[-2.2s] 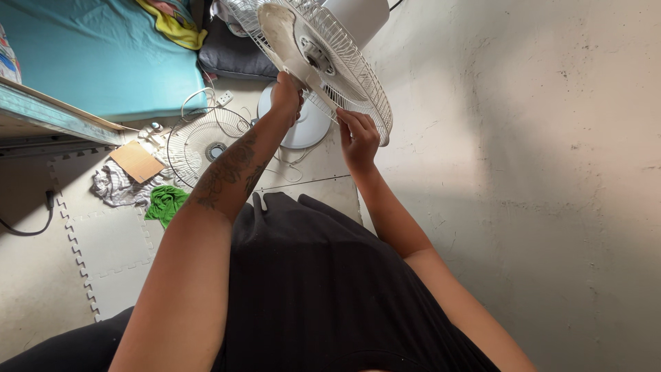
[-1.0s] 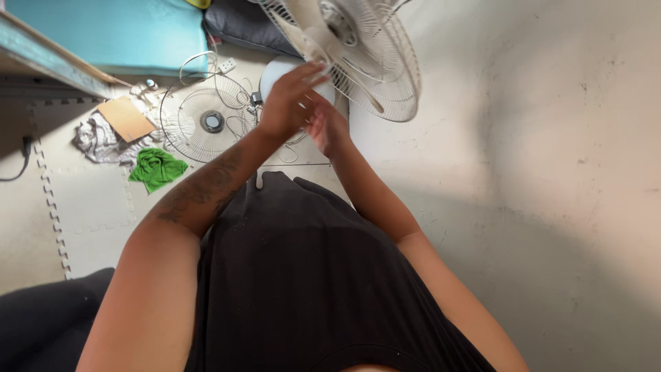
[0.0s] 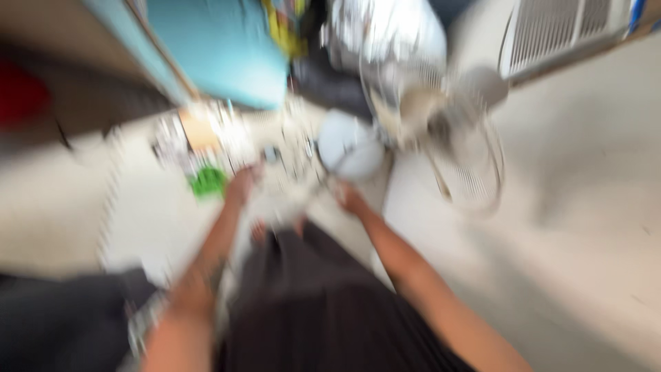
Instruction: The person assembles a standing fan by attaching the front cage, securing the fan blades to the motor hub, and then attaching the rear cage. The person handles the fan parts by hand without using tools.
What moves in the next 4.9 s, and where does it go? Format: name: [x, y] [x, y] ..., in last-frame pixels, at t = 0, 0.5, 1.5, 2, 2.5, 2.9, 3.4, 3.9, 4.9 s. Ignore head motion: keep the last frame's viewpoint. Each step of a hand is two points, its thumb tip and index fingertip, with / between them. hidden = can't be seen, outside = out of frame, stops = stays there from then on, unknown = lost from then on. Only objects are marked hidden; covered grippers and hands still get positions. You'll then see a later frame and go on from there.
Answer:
black wire fan cage: [271, 155] [271, 155] [271, 155] [268, 145] [247, 108] [249, 96] [248, 138] [374, 141] hidden
left hand: [246, 156]/[261, 154] [245, 192]/[247, 194] [214, 195]/[220, 199] [211, 185]/[216, 187] [196, 173]/[200, 175] [196, 130]/[201, 133] [182, 95]/[196, 84] [246, 84]/[280, 91] unknown
right hand: [328, 189]/[329, 179] [311, 187]/[311, 183] [305, 188]/[295, 181] [294, 174]/[287, 174] [297, 154]/[287, 153] [314, 170]/[307, 169] [322, 224]/[316, 219] [446, 242]/[446, 231] [347, 212]/[347, 210]

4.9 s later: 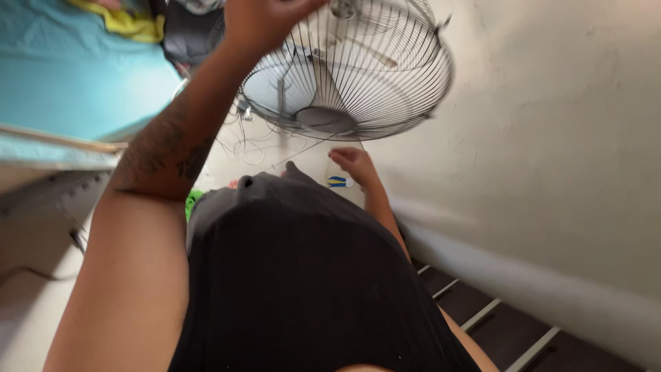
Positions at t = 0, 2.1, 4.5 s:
black wire fan cage: hidden [320, 53] [338, 55]
white standing fan: [336, 26] [319, 36] [328, 42]
right hand: [337, 150]/[336, 148] [385, 71]/[444, 38] [383, 72]/[445, 45]

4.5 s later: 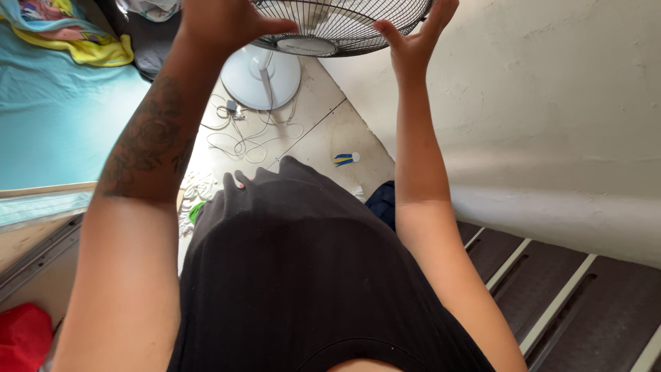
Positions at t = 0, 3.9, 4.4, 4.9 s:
black wire fan cage: [325, 26] [337, 29] [341, 15] [277, 15]
white standing fan: [305, 19] [323, 17] outside outside
right hand: [376, 30]/outside outside outside [313, 31]/outside

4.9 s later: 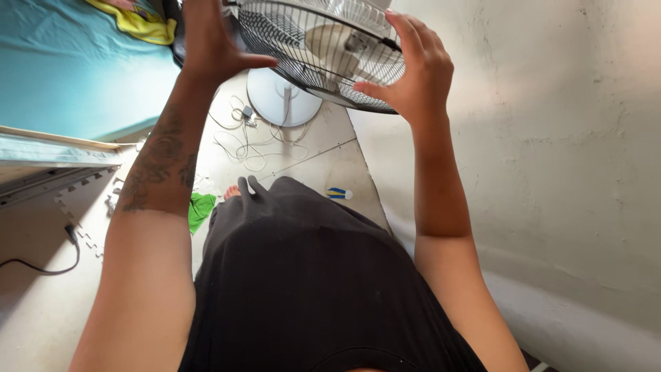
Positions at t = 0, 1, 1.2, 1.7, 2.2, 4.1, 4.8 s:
black wire fan cage: [320, 62] [334, 61] [338, 61] [339, 60] [338, 59] [323, 83] [328, 105]
white standing fan: [341, 41] [348, 38] [352, 38] [354, 38] [355, 37] [341, 51] [354, 66]
right hand: [346, 85]/[390, 16] [467, 104]/[450, 86] [452, 106]/[431, 85] [449, 107]/[425, 87] [447, 113]/[426, 91] [440, 118]/[430, 102] [413, 99]/[384, 84]

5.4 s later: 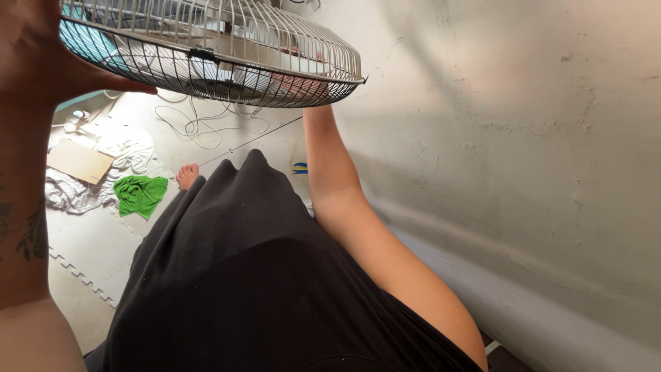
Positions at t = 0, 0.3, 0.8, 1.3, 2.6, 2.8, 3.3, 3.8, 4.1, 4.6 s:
black wire fan cage: [212, 76] [212, 79] [232, 64] hidden [183, 79] [184, 78] [156, 55] [175, 78] [160, 77] [167, 73]
white standing fan: [229, 26] [229, 30] [245, 23] hidden [205, 32] [203, 30] [167, 18] [193, 26] [185, 19] [190, 28]
right hand: [330, 56]/[303, 42] [331, 51]/[307, 37] [333, 53]/[318, 39] [383, 67]/[396, 46] [166, 113]/[196, 64] [169, 113]/[203, 64] [180, 107]/[241, 54] [196, 116]/[253, 67] [196, 113]/[244, 65] [210, 106]/[259, 51]

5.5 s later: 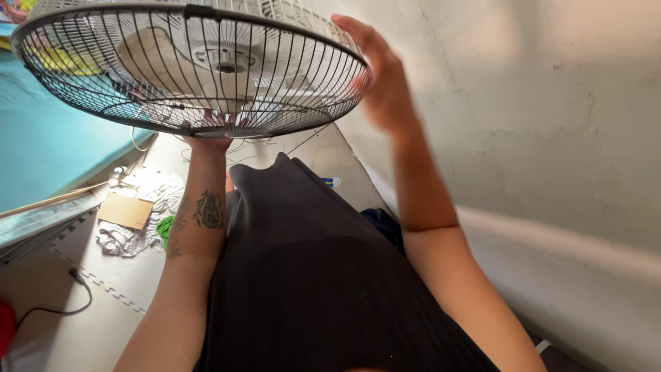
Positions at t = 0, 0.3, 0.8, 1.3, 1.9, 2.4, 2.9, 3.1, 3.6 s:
black wire fan cage: [196, 77] [210, 91] [240, 99] [253, 128] [262, 133] [262, 130] [242, 82] [248, 55] hidden
white standing fan: [227, 50] [230, 61] [255, 48] [259, 64] [260, 68] [263, 64] [250, 30] [263, 33] [240, 126]
left hand: [174, 102]/[211, 88] [179, 116]/[211, 101] [180, 126]/[209, 107] [197, 135]/[218, 114] [192, 122]/[218, 106] [196, 120]/[222, 106] [177, 105]/[202, 88] [170, 108]/[204, 96] [164, 202]/[185, 195]
right hand: [355, 63]/[344, 20] [289, 13]/[290, 10] [255, 39]/[256, 34] [258, 41]/[257, 35] [251, 40]/[248, 35] [247, 38]/[242, 36] [386, 130]/[378, 135] [360, 204]/[361, 204] [318, 243]/[321, 241]

